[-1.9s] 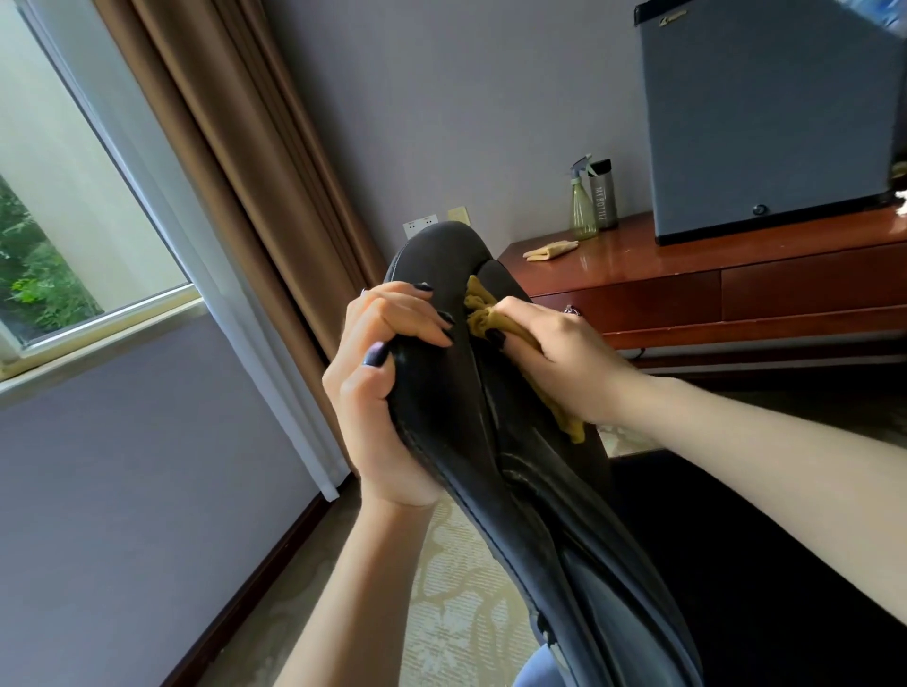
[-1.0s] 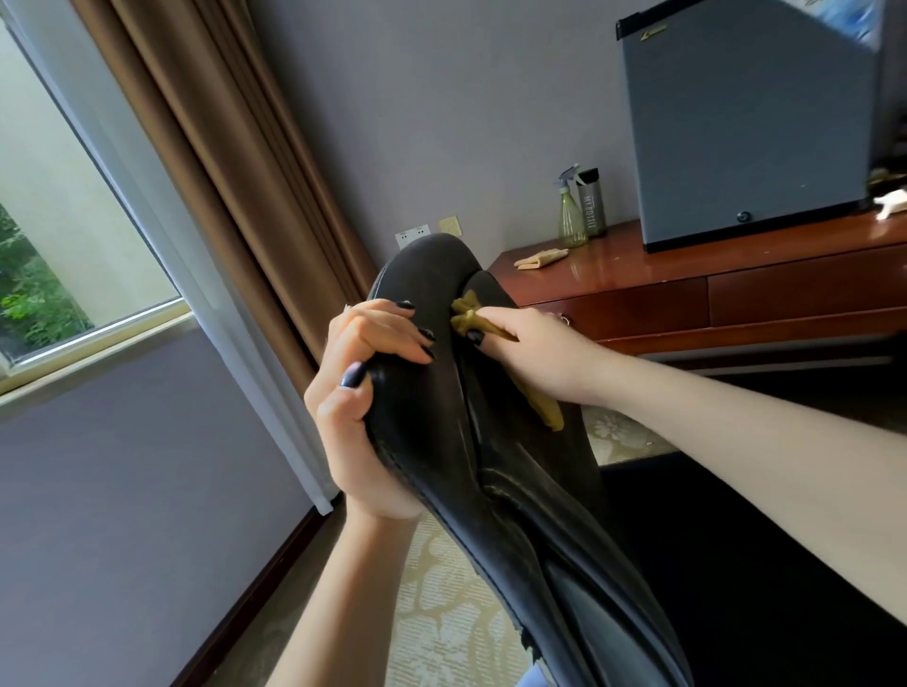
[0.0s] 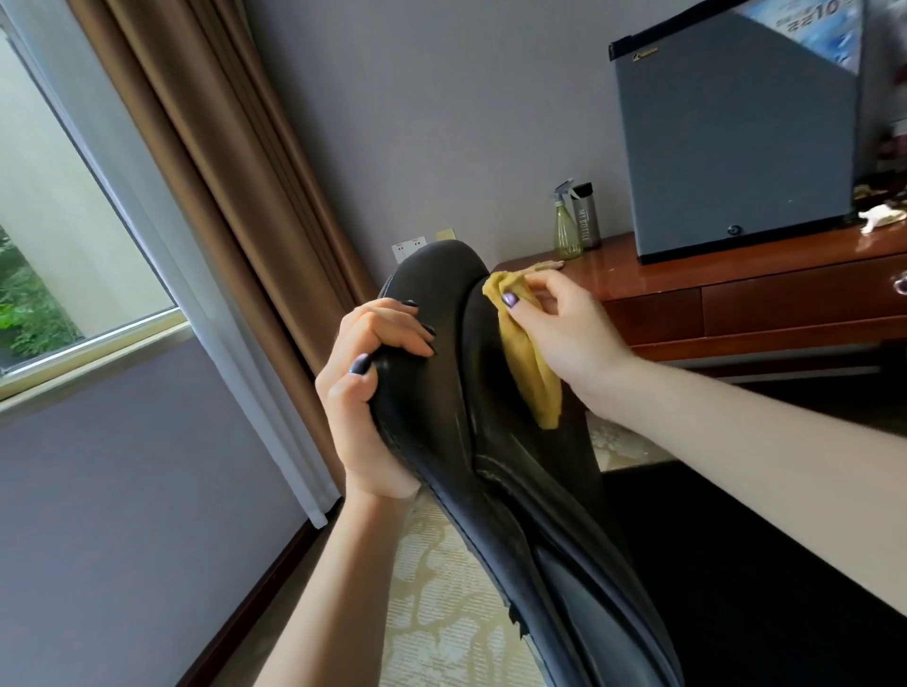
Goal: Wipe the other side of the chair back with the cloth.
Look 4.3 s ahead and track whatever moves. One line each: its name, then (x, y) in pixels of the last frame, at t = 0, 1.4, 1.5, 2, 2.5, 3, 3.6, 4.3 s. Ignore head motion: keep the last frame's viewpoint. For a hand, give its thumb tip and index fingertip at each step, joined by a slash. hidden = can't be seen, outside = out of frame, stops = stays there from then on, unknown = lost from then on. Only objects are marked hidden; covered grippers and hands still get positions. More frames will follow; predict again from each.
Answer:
yellow cleaning cloth: (524, 340) (479, 367) (476, 369) (472, 312) (478, 357) (476, 433) (477, 343) (475, 294)

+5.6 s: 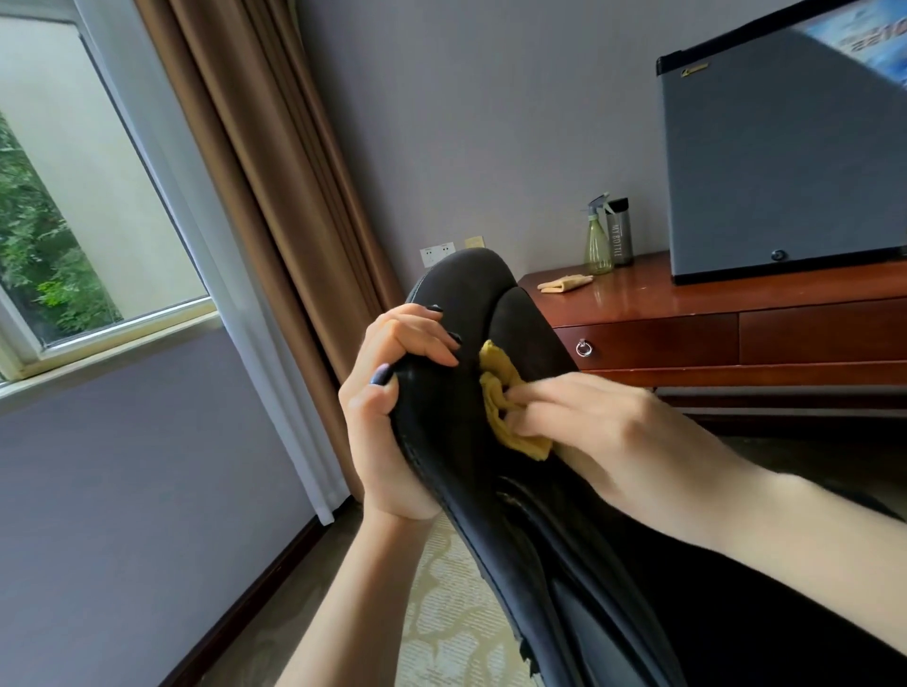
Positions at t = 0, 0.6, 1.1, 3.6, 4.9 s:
yellow cleaning cloth: (505, 402) (502, 317) (502, 336) (540, 426) (542, 398)
left hand: (418, 342)/(454, 385) (414, 304)/(454, 326) (416, 300)/(463, 342) (419, 367)/(450, 368) unknown
right hand: (545, 431)/(499, 425) (531, 325)/(496, 320) (531, 345)/(490, 342) (573, 460)/(516, 431) (567, 434)/(529, 388)

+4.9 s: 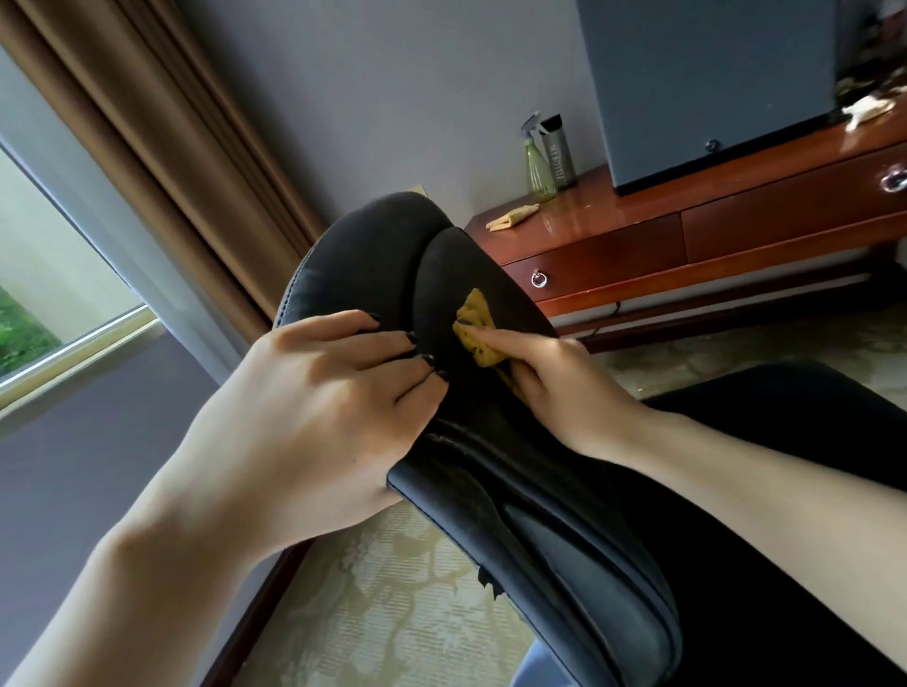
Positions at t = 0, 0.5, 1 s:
yellow cleaning cloth: (480, 333) (493, 312) (517, 388)
right hand: (511, 363)/(465, 326) (515, 336)/(479, 307) (551, 422)/(487, 382)

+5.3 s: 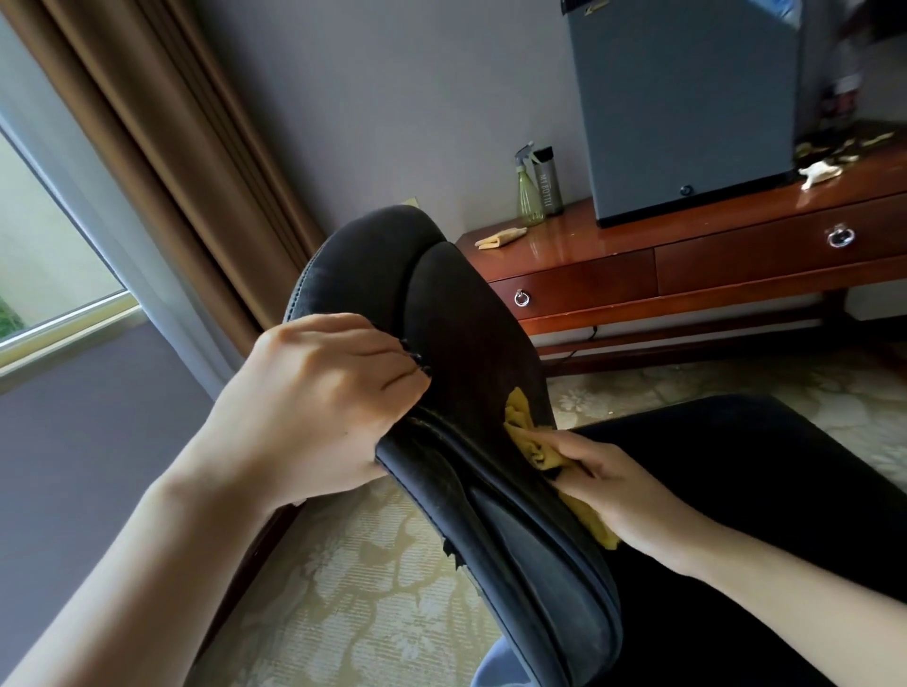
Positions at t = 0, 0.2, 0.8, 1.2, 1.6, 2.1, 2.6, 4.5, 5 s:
yellow cleaning cloth: (536, 442) (519, 412) (480, 342) (515, 372) (535, 435) (472, 406) (540, 433) (508, 409) (473, 328)

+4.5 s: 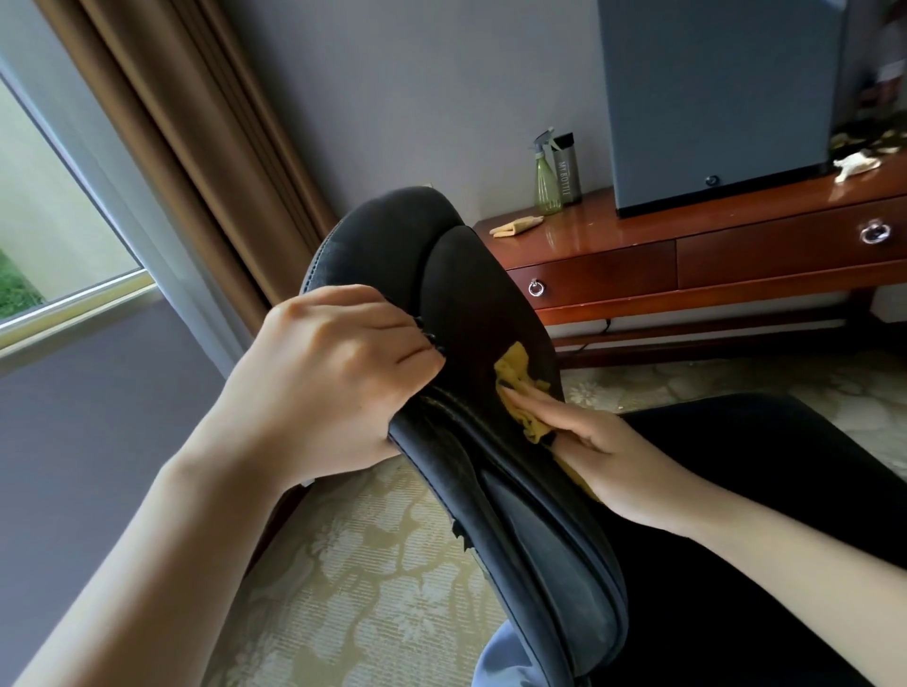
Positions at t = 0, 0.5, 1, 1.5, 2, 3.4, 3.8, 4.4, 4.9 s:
yellow cleaning cloth: (523, 397) (488, 314) (516, 328) (529, 381) (492, 364) (429, 396) (471, 451) (537, 470) (453, 373)
right hand: (545, 434)/(495, 387) (510, 335)/(470, 306) (534, 355)/(500, 320) (557, 411)/(512, 372) (523, 416)/(476, 358) (452, 448)/(412, 421) (487, 496)/(454, 470) (570, 490)/(529, 455) (469, 422)/(432, 384)

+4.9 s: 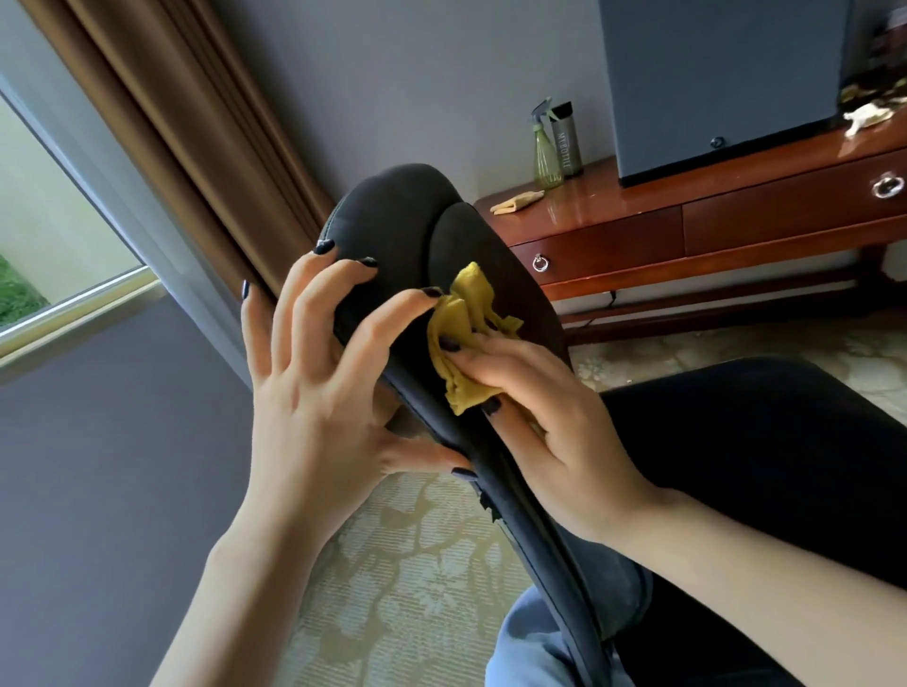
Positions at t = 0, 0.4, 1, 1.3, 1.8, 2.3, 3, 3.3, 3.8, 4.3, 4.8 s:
yellow cleaning cloth: (469, 340) (535, 402) (500, 347) (440, 343) (518, 451) (584, 435) (466, 350) (468, 354) (476, 356) (507, 405) (566, 458)
left hand: (493, 434)/(421, 291) (489, 441)/(414, 321) (493, 438)/(407, 281) (488, 438)/(392, 257) (491, 443)/(409, 276) (488, 435)/(416, 304) (491, 437)/(415, 307) (492, 435)/(416, 304) (492, 438)/(415, 305) (491, 445)/(414, 304) (476, 462)/(447, 327)
right hand: (487, 389)/(449, 352) (558, 448)/(523, 413) (505, 360)/(468, 317) (450, 397)/(403, 361) (526, 494)/(491, 465) (599, 437)/(561, 380) (481, 388)/(438, 362) (474, 363)/(443, 352) (462, 375)/(443, 370) (506, 427)/(488, 402) (556, 478)/(534, 453)

